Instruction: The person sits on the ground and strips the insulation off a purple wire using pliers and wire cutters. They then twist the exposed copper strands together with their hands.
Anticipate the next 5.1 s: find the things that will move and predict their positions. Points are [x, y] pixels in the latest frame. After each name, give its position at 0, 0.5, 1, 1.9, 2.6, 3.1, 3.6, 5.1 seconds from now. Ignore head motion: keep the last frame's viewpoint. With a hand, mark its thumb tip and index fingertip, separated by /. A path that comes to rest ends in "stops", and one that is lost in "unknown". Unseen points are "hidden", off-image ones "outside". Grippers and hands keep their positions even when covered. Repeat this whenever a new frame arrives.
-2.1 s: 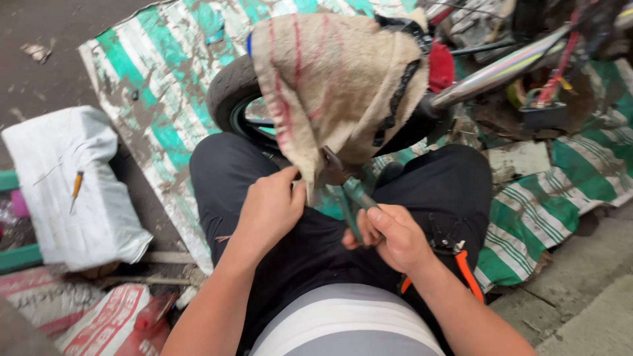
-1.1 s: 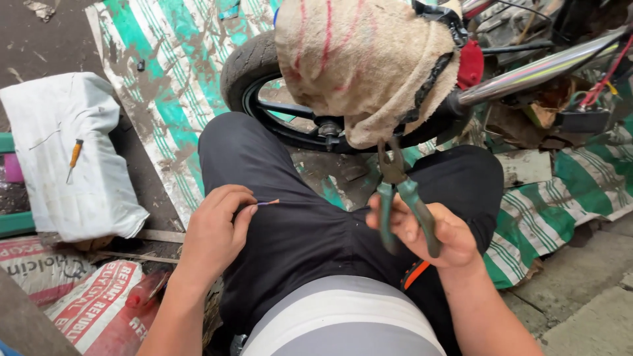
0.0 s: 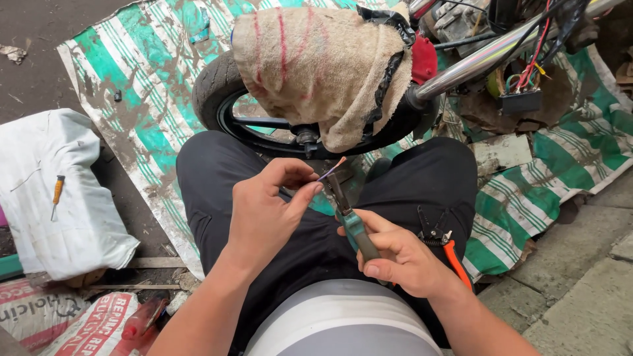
green-handled pliers: [349, 220] [348, 220] [348, 220] [334, 205] [320, 196] [303, 195] [308, 195] [284, 212]
short purple wire: [322, 177] [324, 177] [329, 177] [332, 165] [334, 178] [317, 181] [329, 182] [329, 193]
orange-handled wire stripper: [437, 242] [437, 242] [437, 242] [437, 242] [434, 244] [457, 264] [389, 253] [400, 257]
left hand: [315, 190]/[309, 172] [316, 189]/[311, 175] [320, 187]/[315, 171] [353, 223]/[354, 187] [335, 194]/[331, 181] [324, 203]/[324, 192] [323, 201]/[323, 190] [295, 221]/[288, 214]
right hand: [367, 272]/[362, 273] [360, 272]/[361, 273] [357, 269]/[358, 270] [340, 245]/[351, 200] [396, 270]/[452, 226] [451, 298]/[446, 251] [390, 279]/[381, 230] [410, 277]/[409, 221]

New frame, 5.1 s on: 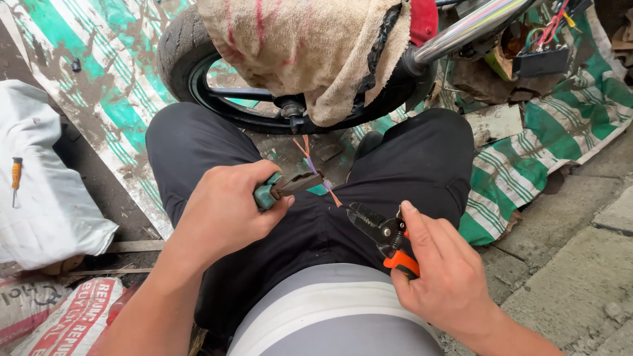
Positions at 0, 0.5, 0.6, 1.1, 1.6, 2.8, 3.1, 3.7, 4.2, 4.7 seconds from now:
short purple wire: [318, 173] [318, 178] [318, 178] [320, 180] [320, 181] [322, 186] stops
orange-handled wire stripper: [394, 242] [394, 244] [394, 244] [395, 240] [391, 244] [386, 258] stops
right hand: [403, 262]/[404, 203] [406, 259]/[407, 202] [405, 259]/[406, 202] [409, 255]/[408, 199] [404, 262]/[402, 204] [411, 300]/[380, 285] [410, 298]/[378, 284] [411, 292]/[379, 282] [411, 291]/[378, 281] [408, 289]/[374, 275]

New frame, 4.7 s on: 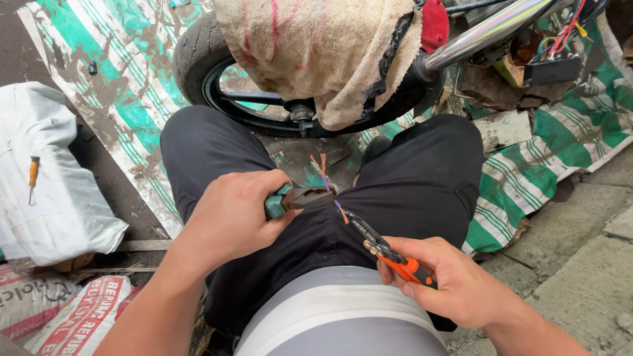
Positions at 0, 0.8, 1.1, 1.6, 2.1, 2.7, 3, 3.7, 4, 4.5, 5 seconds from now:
green-handled pliers: [279, 203] [294, 246] [295, 246] [299, 246] [284, 232] [294, 239] [295, 243] stops
short purple wire: [330, 190] [326, 230] [326, 230] [332, 232] [304, 204] [322, 215] [324, 225] [330, 229] stops
orange-handled wire stripper: [392, 257] [395, 277] [396, 277] [415, 291] [430, 267] [431, 270] [411, 270] [403, 271] stops
left hand: [289, 211]/[282, 201] [284, 264]/[290, 257] [286, 265]/[291, 257] [289, 264]/[295, 255] [284, 252]/[290, 244] [288, 255]/[295, 249] [287, 259]/[295, 252] stops
right hand: [413, 290]/[379, 275] [416, 304]/[382, 268] [414, 306]/[384, 269] [437, 323]/[407, 279] [452, 295]/[425, 252] [456, 305]/[425, 248] [434, 303]/[397, 247] [428, 298]/[386, 254] stops

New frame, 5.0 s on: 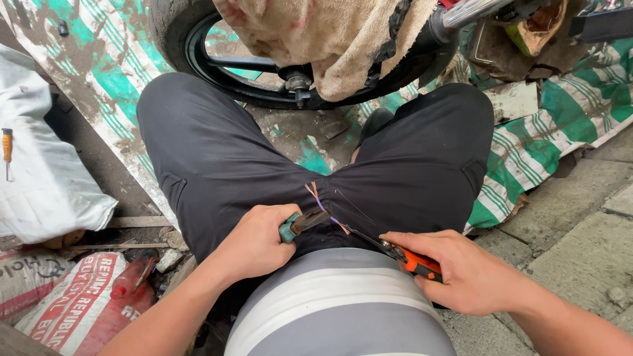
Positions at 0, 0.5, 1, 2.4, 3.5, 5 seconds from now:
green-handled pliers: [290, 228] [292, 229] [266, 221] [290, 231] [292, 229] [283, 228]
short purple wire: [326, 212] [328, 213] [284, 192] [323, 213] [325, 212] [311, 209]
orange-handled wire stripper: [403, 257] [405, 256] [434, 261] [403, 258] [404, 257] [394, 251]
left hand: [282, 245]/[288, 239] [283, 247]/[287, 239] [269, 240]/[276, 233] [283, 247]/[286, 239] [284, 245]/[288, 238] [277, 245]/[285, 235]
right hand: [427, 285]/[385, 240] [432, 283]/[389, 240] [455, 287]/[418, 245] [430, 286]/[407, 280] [428, 283]/[383, 255] [422, 282]/[376, 236]

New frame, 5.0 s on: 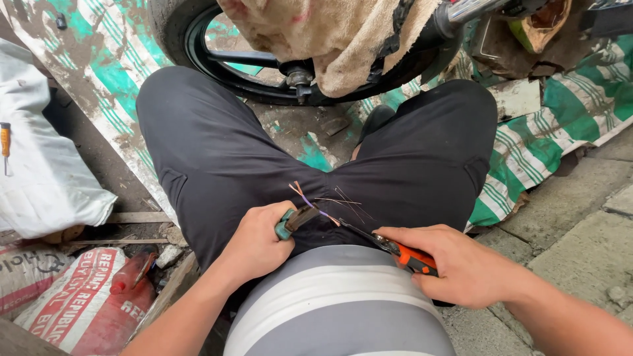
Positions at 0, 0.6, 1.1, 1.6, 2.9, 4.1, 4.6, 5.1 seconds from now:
green-handled pliers: [286, 225] [289, 226] [285, 222] [271, 215] [294, 224] stops
short purple wire: [315, 207] [318, 208] [311, 202] [286, 187] [327, 206] stops
orange-handled wire stripper: [398, 251] [396, 251] [398, 252] [417, 251] [400, 248] stops
right hand: [425, 282]/[379, 236] [422, 279]/[380, 239] [421, 279]/[382, 238] [438, 276]/[413, 230] [423, 276]/[403, 217] [421, 274]/[398, 215] stops

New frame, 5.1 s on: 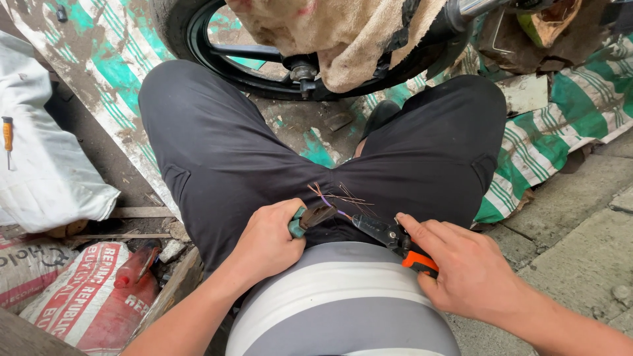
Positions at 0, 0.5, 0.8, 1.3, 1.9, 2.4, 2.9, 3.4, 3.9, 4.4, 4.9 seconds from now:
green-handled pliers: [299, 224] [299, 222] [272, 207] [283, 210] [313, 211] [335, 201] [347, 203] [302, 169] [313, 182] [326, 191] [327, 192]
short purple wire: [331, 207] [332, 204] [286, 173] [304, 180] [350, 200] [392, 208] [397, 181] [404, 191] [393, 200] [396, 204] [388, 212]
orange-handled wire stripper: [403, 244] [399, 244] [425, 248] [407, 247] [427, 225] [457, 222] stops
left hand: [291, 239]/[294, 231] [292, 238]/[296, 230] [275, 223]/[283, 215] [282, 227]/[286, 221] [311, 219]/[318, 202] [332, 203]/[342, 188] [345, 222]/[350, 196] [339, 187]/[329, 174] [364, 204]/[346, 178] [374, 217]/[357, 189] [379, 217]/[359, 195]
right hand: [426, 273]/[401, 215] [422, 272]/[402, 216] [447, 277]/[429, 221] [426, 272]/[409, 221] [410, 259]/[437, 206] [403, 224]/[410, 214] [412, 192]/[411, 194] [415, 204]/[420, 203] [407, 221]/[420, 212] [410, 218]/[403, 218] [394, 224]/[392, 225]

